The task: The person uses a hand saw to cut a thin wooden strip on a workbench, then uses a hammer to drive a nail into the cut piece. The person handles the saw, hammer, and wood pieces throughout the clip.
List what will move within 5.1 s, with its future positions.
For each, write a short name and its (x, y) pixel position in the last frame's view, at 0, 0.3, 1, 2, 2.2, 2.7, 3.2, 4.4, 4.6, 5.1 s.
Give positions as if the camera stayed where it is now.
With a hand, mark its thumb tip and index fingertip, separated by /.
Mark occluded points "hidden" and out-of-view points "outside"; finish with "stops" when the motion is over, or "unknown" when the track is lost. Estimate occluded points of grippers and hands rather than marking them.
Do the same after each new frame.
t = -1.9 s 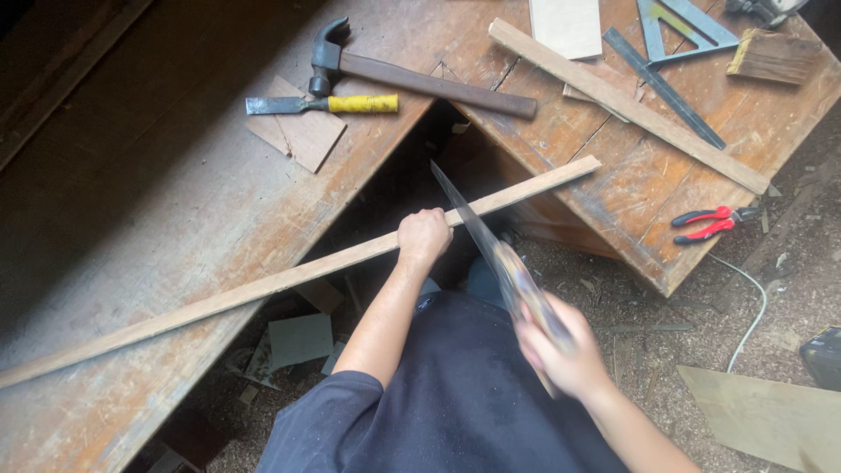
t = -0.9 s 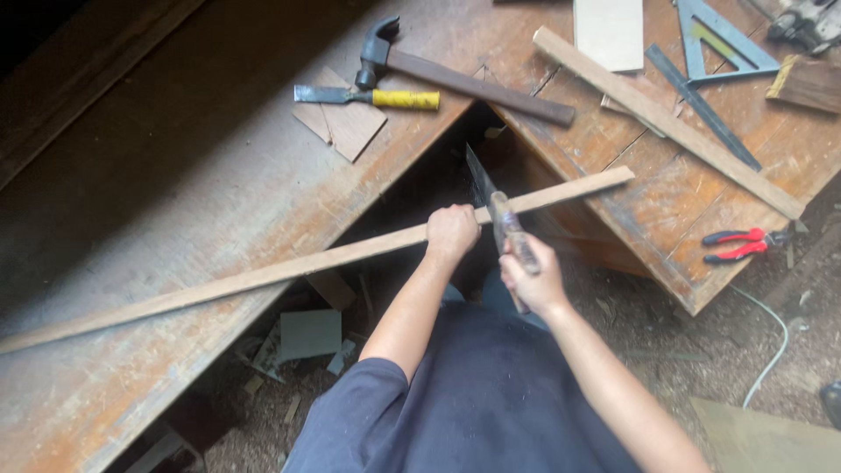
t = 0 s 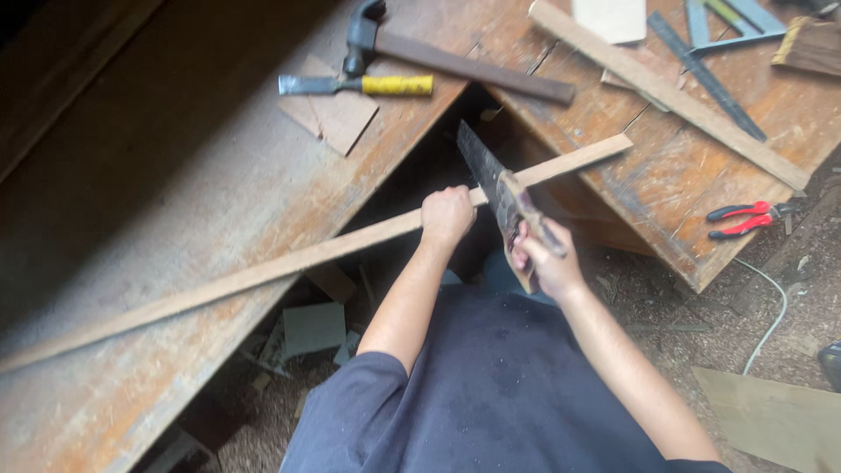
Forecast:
hand saw with wooden handle: (505, 192) (495, 195) (493, 191) (541, 254) (497, 179) (534, 250) (498, 189) (512, 228) (541, 283) (491, 198)
right hand: (519, 238)/(523, 234) (496, 250)/(502, 242) (509, 242)/(512, 234) (558, 314)/(555, 306) (505, 215)/(504, 213) (554, 323)/(552, 314) (505, 229)/(504, 225) (517, 282)/(516, 277) (562, 370)/(559, 355) (500, 242)/(499, 238)

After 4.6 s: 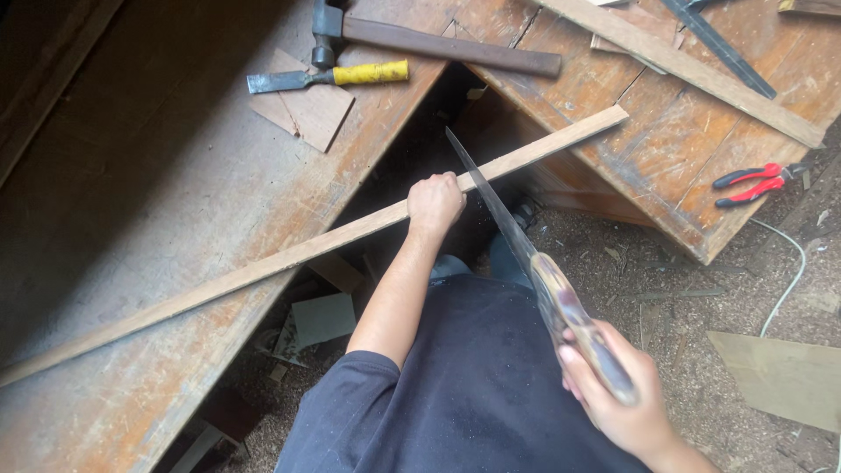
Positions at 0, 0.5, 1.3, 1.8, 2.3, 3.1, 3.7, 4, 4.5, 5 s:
hand saw with wooden handle: (537, 265) (480, 180) (482, 189) (527, 260) (521, 260) (516, 250) (469, 179) (516, 250) (469, 178) (548, 278)
long thin wooden strip: (323, 243) (314, 254) (313, 253) (321, 244) (314, 260) (317, 254) (315, 254) (321, 250) (314, 258) (326, 241)
right hand: (564, 353)/(560, 338) (493, 225)/(492, 221) (495, 239)/(493, 236) (559, 350)/(555, 332) (553, 351)/(552, 333) (538, 330)/(532, 316) (478, 229)/(480, 220) (538, 327)/(534, 312) (476, 215)/(477, 211) (586, 373)/(581, 354)

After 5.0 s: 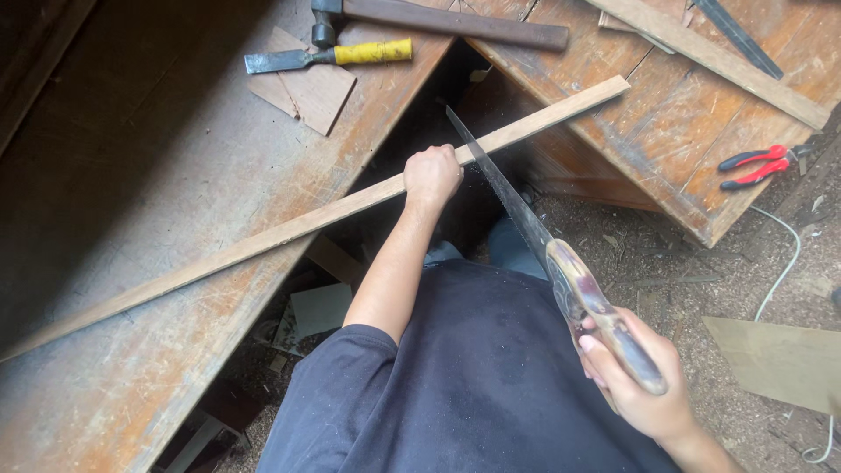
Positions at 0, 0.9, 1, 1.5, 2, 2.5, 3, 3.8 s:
hand saw with wooden handle: (553, 255) (548, 255) (538, 241) (499, 178) (522, 211) (522, 221) (489, 162) (511, 194)
right hand: (588, 349)/(584, 331) (570, 343)/(568, 329) (559, 321)/(557, 308) (510, 235)/(510, 229) (537, 278)/(535, 265) (539, 297)/(536, 284) (501, 212)/(498, 208) (526, 251)/(522, 244)

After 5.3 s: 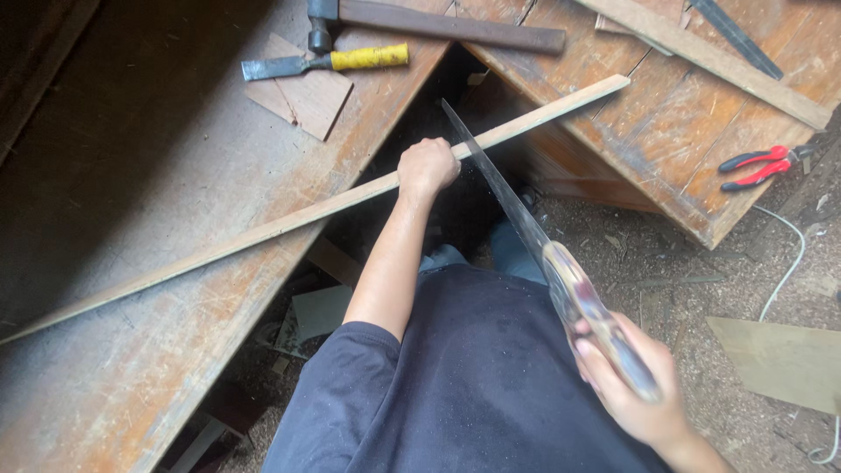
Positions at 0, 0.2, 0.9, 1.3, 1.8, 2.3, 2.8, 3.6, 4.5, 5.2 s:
hand saw with wooden handle: (551, 255) (528, 228) (554, 260) (478, 162) (551, 260) (482, 171) (554, 270) (547, 269) (544, 260) (514, 223)
right hand: (578, 350)/(573, 332) (547, 299)/(543, 290) (583, 359)/(577, 339) (489, 218)/(488, 206) (582, 356)/(578, 336) (496, 231)/(495, 220) (582, 362)/(577, 345) (575, 367)/(572, 348) (574, 358)/(568, 340) (532, 304)/(528, 290)

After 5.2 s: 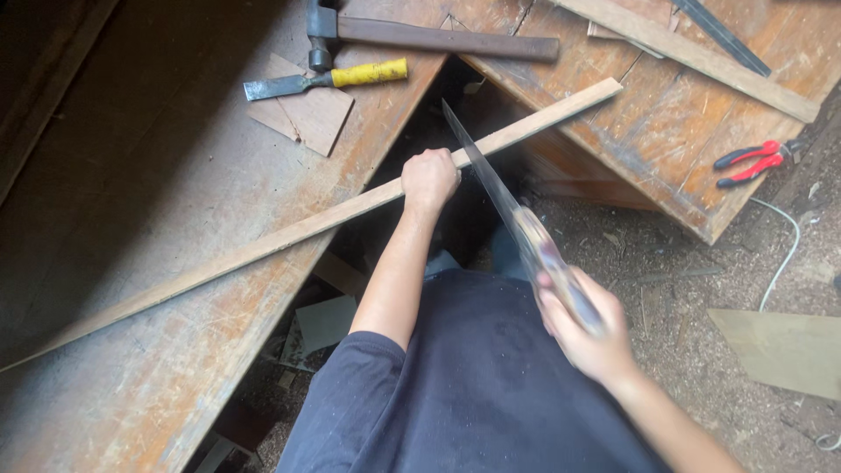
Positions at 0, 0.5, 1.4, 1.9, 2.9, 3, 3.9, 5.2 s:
hand saw with wooden handle: (520, 222) (471, 159) (471, 161) (474, 157) (471, 159) (473, 160) (512, 220) (494, 176)
left hand: (450, 171)/(445, 172) (442, 167)/(440, 169) (440, 178)/(433, 174) (445, 179)/(433, 171) (447, 182)/(435, 168) (440, 170)/(435, 167) (439, 164)/(439, 167) (442, 155)/(442, 159)
right hand: (543, 300)/(538, 287) (485, 211)/(483, 200) (483, 208)/(481, 197) (485, 213)/(484, 208) (482, 209)/(491, 219) (484, 207)/(491, 218) (526, 283)/(532, 296) (506, 219)/(513, 228)

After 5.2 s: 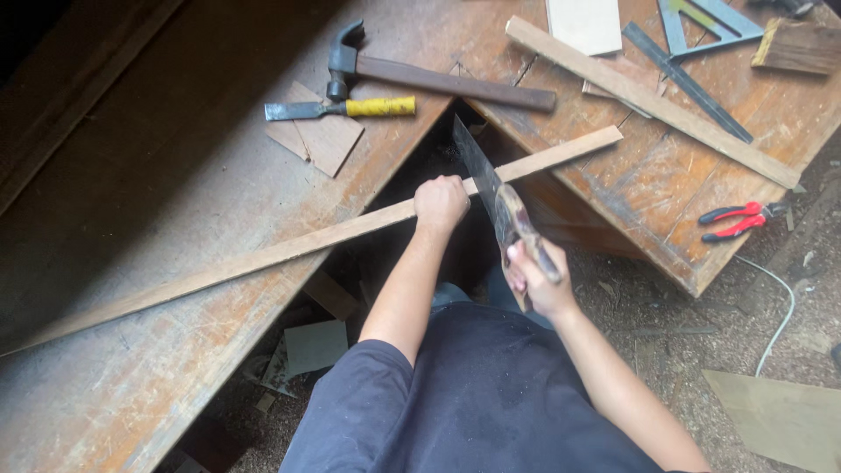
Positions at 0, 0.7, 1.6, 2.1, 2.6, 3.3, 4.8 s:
hand saw with wooden handle: (503, 204) (489, 195) (519, 243) (496, 209) (501, 225) (542, 288) (487, 200)
right hand: (511, 245)/(516, 255) (494, 233)/(498, 241) (531, 304)/(536, 316) (495, 264)/(502, 272) (505, 282)/(513, 286) (565, 382)/(570, 381) (492, 255)/(491, 250)

